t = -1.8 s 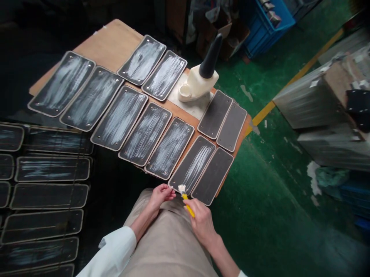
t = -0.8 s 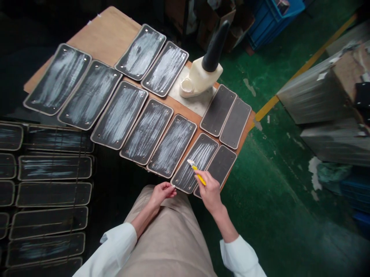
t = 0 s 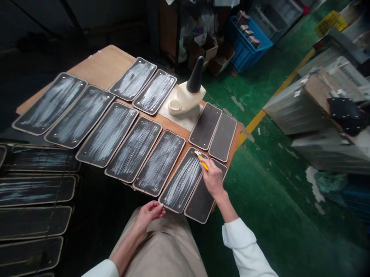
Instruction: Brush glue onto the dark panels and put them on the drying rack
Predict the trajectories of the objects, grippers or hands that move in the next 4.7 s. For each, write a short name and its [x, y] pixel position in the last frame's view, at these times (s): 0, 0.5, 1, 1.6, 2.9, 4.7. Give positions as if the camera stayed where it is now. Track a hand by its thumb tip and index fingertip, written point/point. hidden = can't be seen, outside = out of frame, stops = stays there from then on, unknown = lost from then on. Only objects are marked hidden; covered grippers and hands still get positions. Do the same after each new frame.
yellow-handled glue brush: [202, 161] [193, 201] [202, 211] [229, 189] [229, 182] [255, 132]
left hand: [165, 204]/[162, 208] [165, 206]/[163, 208] [165, 205]/[164, 206] [197, 217]/[195, 219] [199, 217]/[198, 220] [220, 177]/[224, 173]
right hand: [202, 164]/[199, 160] [194, 207]/[189, 203] [205, 218]/[200, 213] [231, 195]/[226, 190] [229, 190]/[225, 185] [256, 134]/[252, 133]

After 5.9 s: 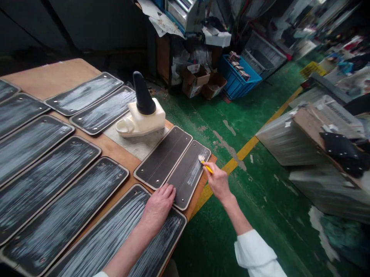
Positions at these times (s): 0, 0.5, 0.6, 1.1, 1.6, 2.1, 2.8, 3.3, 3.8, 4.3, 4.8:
yellow-handled glue brush: [206, 165] [192, 204] [194, 192] [206, 153] [182, 202] [205, 157] [187, 179] [179, 196] [206, 170] [211, 154] [201, 152]
left hand: [170, 199]/[175, 190] [170, 198]/[174, 194] [170, 198]/[174, 193] [165, 194]/[168, 190] [164, 193]/[166, 192] [165, 193]/[164, 194] [165, 193]/[165, 193] [164, 193]/[165, 193] [165, 192]/[164, 194] [165, 192]/[165, 194] [161, 191]/[165, 190]
right hand: [205, 170]/[202, 167] [194, 206]/[190, 204] [199, 191]/[195, 190] [206, 156]/[204, 152] [182, 206]/[179, 202] [204, 159]/[203, 157] [192, 175]/[189, 177] [179, 202]/[175, 198] [208, 170]/[206, 169] [211, 157]/[209, 155] [201, 155]/[199, 152]

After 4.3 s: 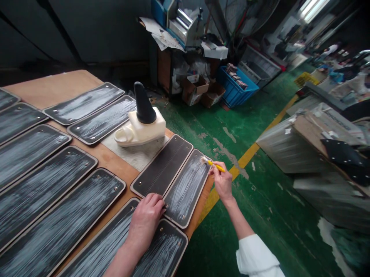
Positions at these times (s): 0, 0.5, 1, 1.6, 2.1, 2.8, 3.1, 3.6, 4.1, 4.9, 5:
yellow-handled glue brush: [213, 165] [203, 163] [179, 164] [175, 173] [176, 158] [139, 147] [109, 131] [106, 142] [106, 136] [117, 142] [120, 143]
left hand: [164, 208]/[164, 209] [160, 207]/[164, 205] [146, 193]/[151, 184] [146, 193]/[148, 187] [146, 192]/[149, 187] [141, 194]/[148, 188] [142, 190]/[147, 188] [142, 189]/[144, 189] [143, 190]/[145, 190] [143, 188]/[148, 185] [142, 188]/[148, 185]
right hand: [213, 168]/[211, 166] [203, 166]/[201, 164] [176, 167]/[175, 164] [180, 168]/[178, 170] [176, 162]/[173, 160] [140, 149]/[140, 146] [102, 132]/[107, 133] [103, 144]/[103, 144] [104, 139]/[105, 136] [113, 140]/[124, 142] [116, 140]/[126, 143]

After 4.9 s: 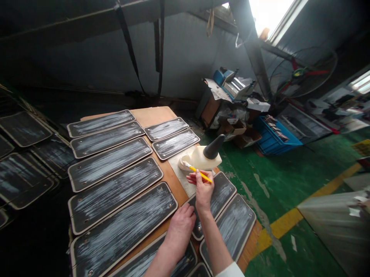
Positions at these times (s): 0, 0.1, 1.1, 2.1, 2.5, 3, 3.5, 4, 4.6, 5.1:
yellow-handled glue brush: [198, 172] [198, 173] [241, 192] [231, 206] [225, 197] [227, 198] [200, 230] [240, 196] [222, 227] [194, 162]
left hand: [193, 217]/[196, 216] [193, 217]/[197, 216] [192, 221]/[196, 220] [189, 220]/[193, 216] [187, 217]/[193, 214] [187, 218]/[192, 210] [184, 216]/[191, 209] [186, 217]/[191, 208] [186, 217]/[191, 208] [183, 214]/[191, 208]
right hand: [199, 171]/[200, 173] [200, 171]/[200, 174] [242, 193]/[239, 191] [233, 211]/[228, 207] [225, 200]/[222, 196] [228, 200]/[224, 197] [202, 231]/[198, 227] [238, 199]/[236, 196] [224, 233]/[221, 227] [192, 164]/[191, 162]

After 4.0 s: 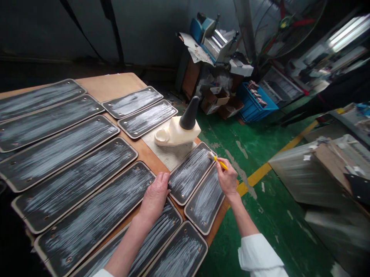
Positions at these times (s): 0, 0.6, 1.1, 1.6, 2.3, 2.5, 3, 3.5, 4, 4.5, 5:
yellow-handled glue brush: [219, 161] [200, 191] [167, 134] stops
dark rounded rectangular panel: [191, 172] [191, 172] [191, 172] [191, 172] [196, 175] [198, 177] [209, 274] hidden hidden hidden hidden
left hand: [167, 190]/[170, 181] [166, 190]/[171, 180] [163, 188]/[170, 181] [166, 182]/[171, 178] [175, 179]/[175, 176] [180, 184]/[181, 180] outside/[177, 235] unknown
right hand: [217, 164]/[215, 162] [201, 196]/[197, 192] [163, 136]/[162, 134] [195, 173]/[195, 167] [194, 202]/[194, 198] [205, 202]/[206, 196] [230, 264]/[226, 233] unknown

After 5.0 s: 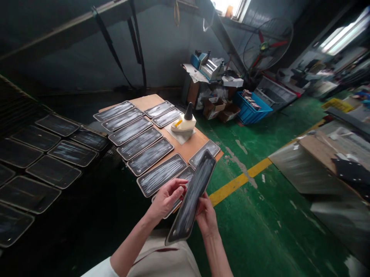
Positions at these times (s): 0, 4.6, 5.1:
dark rounded rectangular panel: [193, 198] [27, 122] [39, 114]
left hand: [182, 187]/[187, 183] [17, 131]/[19, 131] unknown

